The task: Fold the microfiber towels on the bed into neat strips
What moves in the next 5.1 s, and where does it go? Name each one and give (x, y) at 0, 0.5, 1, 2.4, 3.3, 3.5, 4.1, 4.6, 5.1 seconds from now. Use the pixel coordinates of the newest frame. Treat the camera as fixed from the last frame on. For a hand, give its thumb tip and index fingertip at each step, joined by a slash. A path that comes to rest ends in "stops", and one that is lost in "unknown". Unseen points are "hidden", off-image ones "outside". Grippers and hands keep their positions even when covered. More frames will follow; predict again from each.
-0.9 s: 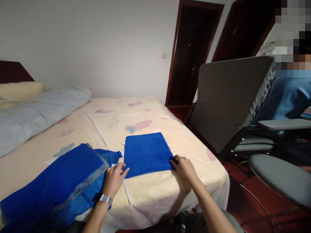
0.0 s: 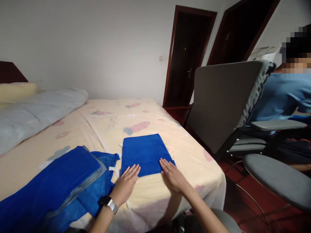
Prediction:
left hand: (136, 177)/(142, 167) (143, 174)/(148, 164) (135, 178)/(139, 166) (122, 160)/(121, 159) (136, 170)/(142, 162) (142, 173)/(145, 162) (136, 172)/(139, 162) stops
right hand: (162, 172)/(158, 161) (148, 176)/(144, 165) (168, 168)/(163, 158) (171, 151)/(169, 151) (162, 158)/(161, 153) (146, 173)/(142, 162) (164, 163)/(160, 154) (156, 169)/(150, 159) (164, 166)/(160, 155)

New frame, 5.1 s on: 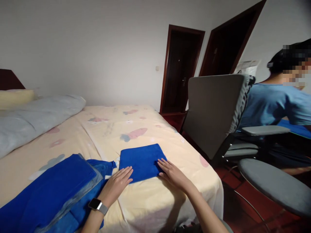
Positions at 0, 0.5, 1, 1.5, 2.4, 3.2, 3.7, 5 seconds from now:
blue microfiber towel: (142, 163) (142, 162) (143, 163) (142, 158) (146, 167) (146, 165) (145, 169) (147, 165)
left hand: (132, 181)/(135, 170) (131, 183)/(136, 170) (126, 187)/(130, 173) (122, 172)/(124, 168) (122, 178)/(121, 176) (142, 184)/(147, 172) (136, 186)/(140, 172) (141, 186)/(146, 172)
right hand: (161, 173)/(158, 162) (157, 175)/(153, 164) (165, 175)/(158, 163) (167, 163)/(162, 157) (173, 164)/(171, 164) (147, 183)/(143, 170) (164, 175)/(161, 162) (148, 183)/(142, 172)

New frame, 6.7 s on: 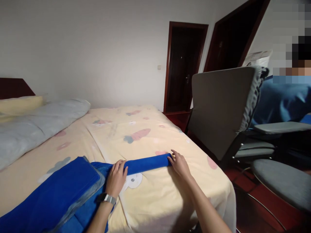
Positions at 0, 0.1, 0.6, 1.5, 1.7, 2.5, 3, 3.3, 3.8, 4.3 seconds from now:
blue microfiber towel: (148, 163) (148, 163) (148, 162) (149, 161) (148, 161) (151, 162) (152, 163) (153, 163) (172, 137) (184, 143)
left hand: (128, 166)/(128, 160) (136, 167)/(137, 159) (140, 171)/(141, 158) (138, 172)/(142, 160) (136, 172)/(140, 161) (130, 159)/(129, 155) (136, 170)/(136, 162) (137, 170)/(136, 162) (151, 133)/(152, 130) (139, 175)/(142, 172)
right hand: (170, 156)/(170, 150) (167, 155)/(166, 150) (154, 167)/(153, 154) (160, 165)/(156, 154) (169, 162)/(165, 152) (174, 152)/(172, 149) (175, 157)/(173, 149) (175, 157)/(174, 149) (188, 146)/(190, 144) (194, 150)/(196, 148)

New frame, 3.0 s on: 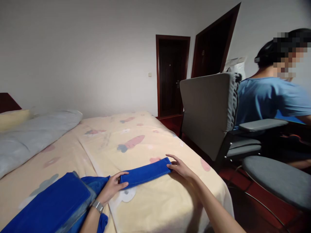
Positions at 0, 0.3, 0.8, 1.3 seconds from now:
blue microfiber towel: (145, 173) (146, 172) (164, 143) (177, 148)
left hand: (128, 182)/(129, 173) (129, 182)/(130, 173) (144, 141)/(145, 137) (131, 188)/(135, 184)
right hand: (168, 164)/(166, 155) (168, 164)/(168, 155) (180, 151)/(182, 149) (187, 154)/(189, 152)

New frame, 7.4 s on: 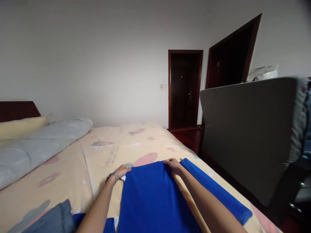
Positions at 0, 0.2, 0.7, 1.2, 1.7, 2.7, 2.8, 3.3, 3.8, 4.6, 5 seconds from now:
blue microfiber towel: (152, 199) (151, 195) (157, 214) hidden outside outside outside outside outside outside outside
left hand: (132, 167)/(132, 169) (134, 167)/(133, 171) (113, 167)/(115, 165) unknown
right hand: (162, 162)/(166, 164) (162, 160)/(164, 162) (193, 160)/(188, 158) unknown

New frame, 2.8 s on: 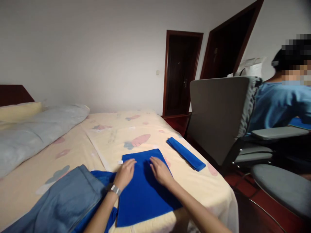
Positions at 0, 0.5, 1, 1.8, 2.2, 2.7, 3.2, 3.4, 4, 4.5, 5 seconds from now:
blue microfiber towel: (146, 184) (145, 183) (146, 182) (147, 183) (147, 180) (147, 182) (147, 181) (147, 179) stops
left hand: (133, 166)/(137, 162) (133, 206)/(132, 191) (139, 160)/(135, 154) (138, 229)/(141, 208) (147, 222)/(151, 203) (136, 230)/(140, 214) (131, 223)/(135, 218) (129, 215)/(132, 212) (128, 198)/(127, 197) (124, 198)/(122, 192) (122, 200)/(121, 194)
right hand: (151, 164)/(149, 158) (167, 183)/(169, 172) (147, 157)/(150, 151) (166, 231)/(157, 206) (151, 219)/(147, 199) (173, 212)/(169, 192) (176, 205)/(168, 203) (178, 200)/(172, 198) (173, 183)/(173, 185) (173, 181)/(176, 184) (177, 180)/(177, 186)

